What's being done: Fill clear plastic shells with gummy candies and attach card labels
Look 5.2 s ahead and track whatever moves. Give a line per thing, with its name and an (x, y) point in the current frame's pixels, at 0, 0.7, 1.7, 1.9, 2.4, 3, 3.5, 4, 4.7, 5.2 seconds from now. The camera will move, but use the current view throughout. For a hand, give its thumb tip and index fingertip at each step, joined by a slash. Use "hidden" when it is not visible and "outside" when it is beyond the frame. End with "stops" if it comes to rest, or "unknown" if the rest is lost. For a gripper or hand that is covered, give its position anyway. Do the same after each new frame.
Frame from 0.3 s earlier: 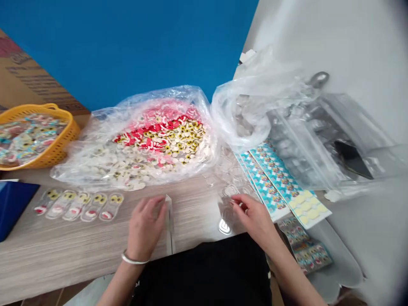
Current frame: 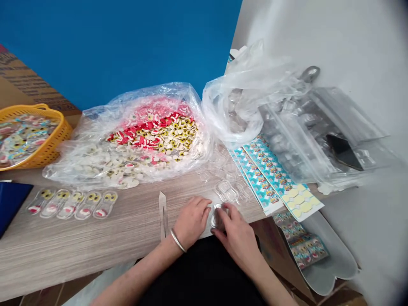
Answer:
clear plastic shell: (217, 217) (154, 176) (156, 161) (156, 163) (159, 167) (158, 168) (146, 155) (160, 155) (183, 155) (192, 159)
yellow gummy eyes: hidden (181, 155) (167, 154) (163, 161) (164, 162) (163, 165) (148, 152) (162, 151) (182, 151) (191, 154)
red and white gummy teeth: hidden hidden hidden hidden hidden hidden (157, 138) (166, 147) (182, 162) (194, 165)
clear plastic lid: hidden hidden hidden hidden hidden hidden hidden hidden (234, 130) (198, 165)
left hand: (208, 209)/(214, 205) (161, 172)/(158, 173) (161, 163)/(160, 155) (164, 161)/(163, 157) (161, 159)/(164, 161) (158, 158)/(161, 161) (143, 150)/(146, 149) (159, 151)/(161, 149) (180, 150)/(180, 147) (183, 153)/(188, 149)
right hand: (219, 228)/(216, 212) (182, 158)/(177, 158) (171, 153)/(166, 156) (167, 160)/(163, 165) (168, 162)/(166, 164) (168, 156)/(164, 159) (161, 141)/(158, 141) (166, 165)/(164, 170) (237, 127)/(239, 124) (193, 169)/(197, 164)

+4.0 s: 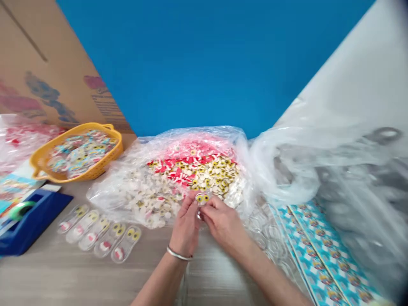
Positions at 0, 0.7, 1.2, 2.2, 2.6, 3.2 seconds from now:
clear plastic shell: (202, 206) (220, 209) (237, 222) (145, 243) (145, 247) (145, 247)
clear plastic shell: hidden hidden hidden (251, 283) (271, 287) (217, 237)
yellow gummy eyes: (202, 198) (220, 201) (236, 212) (150, 236) stops
red and white gummy teeth: (203, 188) (220, 216) (239, 231) (164, 249) (138, 256) (138, 256)
clear plastic lid: hidden (277, 181) (242, 229) (145, 244) (145, 248) (145, 248)
left hand: (201, 200)/(200, 193) (223, 202)/(220, 195) (231, 213)/(233, 204) (149, 244)/(146, 230) (221, 269)/(220, 251) (215, 233)/(216, 215)
right hand: (202, 215)/(198, 219) (282, 178)/(284, 174) (239, 236)/(243, 229) (250, 286)/(250, 277) (267, 285)/(272, 281) (222, 251)/(223, 252)

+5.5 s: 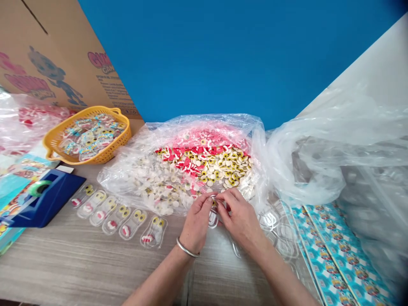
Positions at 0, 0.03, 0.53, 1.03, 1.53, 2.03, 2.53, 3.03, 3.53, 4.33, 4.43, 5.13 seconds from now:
clear plastic shell: (213, 213) (213, 213) (205, 186) (214, 189) (227, 202) (227, 216) (239, 232) (250, 234) (256, 239) (192, 269) (194, 270) (187, 239)
clear plastic lid: (154, 232) (154, 232) (154, 232) (154, 232) (154, 232) (154, 232) (154, 232) (154, 232) (154, 232) (154, 232) (154, 232) (163, 237)
yellow gummy eyes: (215, 203) (214, 202) (205, 179) (215, 181) (228, 193) (226, 207) (238, 222) (249, 224) (253, 226) (192, 256) (194, 260) (188, 231)
red and white gummy teeth: hidden hidden (221, 150) (215, 193) (227, 210) (227, 225) (238, 242) (249, 244) (256, 248) (193, 282) (193, 283) (186, 248)
clear plastic lid: hidden hidden hidden hidden hidden hidden hidden (298, 181) (306, 199) (213, 281) (205, 272) (187, 239)
left hand: (214, 197)/(217, 192) (214, 197)/(216, 192) (207, 178)/(206, 174) (208, 178)/(216, 175) (234, 203)/(227, 185) (229, 216)/(224, 198) (246, 232)/(232, 210) (259, 233)/(243, 211) (254, 227)/(250, 211) (197, 267)/(194, 247) (196, 271)/(193, 249) (171, 257)/(171, 239)
right hand: (220, 203)/(215, 203) (220, 203)/(215, 203) (224, 154)/(219, 150) (223, 192)/(220, 198) (235, 204)/(232, 206) (284, 232)/(277, 234) (301, 169)/(301, 164) (299, 181)/(300, 177) (308, 199)/(305, 193) (221, 294)/(220, 274) (211, 285)/(210, 266) (194, 244)/(193, 233)

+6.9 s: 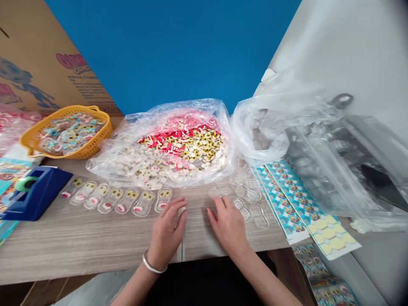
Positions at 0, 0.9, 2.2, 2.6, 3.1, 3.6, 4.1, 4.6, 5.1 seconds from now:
clear plastic shell: (221, 195) (188, 175) (190, 173) (193, 175) (190, 168) (189, 162) (210, 170) (220, 170) (222, 178)
yellow gummy eyes: hidden hidden (196, 162) (191, 165) (188, 159) (188, 154) (212, 161) (222, 162) (221, 171)
red and white gummy teeth: hidden hidden hidden hidden hidden (200, 130) (212, 173) (220, 174) (224, 183)
clear plastic lid: hidden hidden hidden hidden hidden hidden hidden (261, 140) (233, 177)
left hand: (183, 213)/(187, 203) (188, 166)/(187, 166) (191, 164)/(195, 164) (194, 165)/(197, 164) (191, 161)/(192, 160) (186, 156)/(191, 155) (209, 161)/(213, 160) (219, 165)/(219, 163) (212, 167)/(221, 165)
right hand: (210, 207)/(211, 203) (204, 158)/(204, 158) (200, 167)/(195, 162) (198, 168)/(195, 168) (205, 147)/(201, 146) (203, 136)/(200, 135) (220, 171)/(215, 171) (264, 139)/(266, 136) (233, 184)/(233, 176)

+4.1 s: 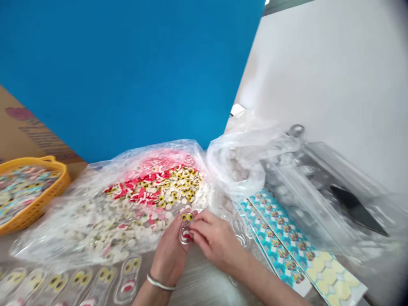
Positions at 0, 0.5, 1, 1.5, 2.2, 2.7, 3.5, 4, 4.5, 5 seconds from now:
clear plastic shell: (187, 227) (195, 227) (199, 236) (199, 259) (174, 276) (153, 268) stops
clear plastic shell: hidden hidden hidden hidden hidden hidden (185, 273) (149, 251) stops
yellow gummy eyes: (187, 217) (199, 215) (197, 230) (195, 258) (169, 274) (149, 264) stops
red and white gummy teeth: (187, 235) (200, 230) (202, 249) (197, 290) outside (160, 300) (146, 291) hidden hidden hidden
clear plastic lid: hidden (239, 174) (210, 236) (198, 258) (174, 276) (153, 268) stops
left hand: (186, 214)/(191, 210) (198, 215)/(199, 210) (188, 224)/(200, 216) (188, 254)/(196, 243) (174, 277)/(172, 255) (145, 297)/(154, 280) (182, 262)/(188, 248) (150, 233)/(154, 231) stops
right hand: (199, 225)/(193, 227) (243, 171)/(245, 167) (215, 243)/(214, 232) (194, 287)/(198, 271) (180, 281)/(181, 286) (159, 274)/(159, 271) (189, 297)/(181, 298) (175, 198)/(171, 197) (176, 197)/(173, 198) (172, 208)/(169, 210)

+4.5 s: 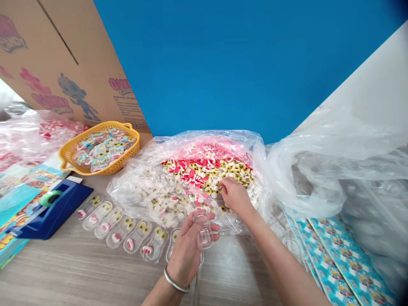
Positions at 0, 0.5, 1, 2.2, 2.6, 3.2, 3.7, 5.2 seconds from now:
clear plastic shell: (203, 231) (203, 231) (205, 236) (218, 247) (208, 236) (209, 235) (228, 255) (234, 250)
yellow gummy eyes: hidden (213, 196) (211, 222) (219, 235) (207, 224) (208, 224) (228, 242) (233, 238)
red and white gummy teeth: hidden hidden hidden hidden hidden (222, 186) (227, 262) (234, 261)
left hand: (206, 216)/(206, 213) (205, 217)/(205, 213) (201, 215)/(212, 214) (223, 238)/(222, 224) (209, 222)/(210, 213) (201, 217)/(211, 213) (219, 232)/(231, 229) (244, 243)/(233, 227)
right hand: (223, 188)/(219, 187) (218, 196)/(214, 197) (219, 220)/(212, 223) (227, 254)/(219, 247) (214, 185)/(209, 182) (225, 189)/(220, 189) (235, 262)/(227, 269) (300, 179)/(293, 168)

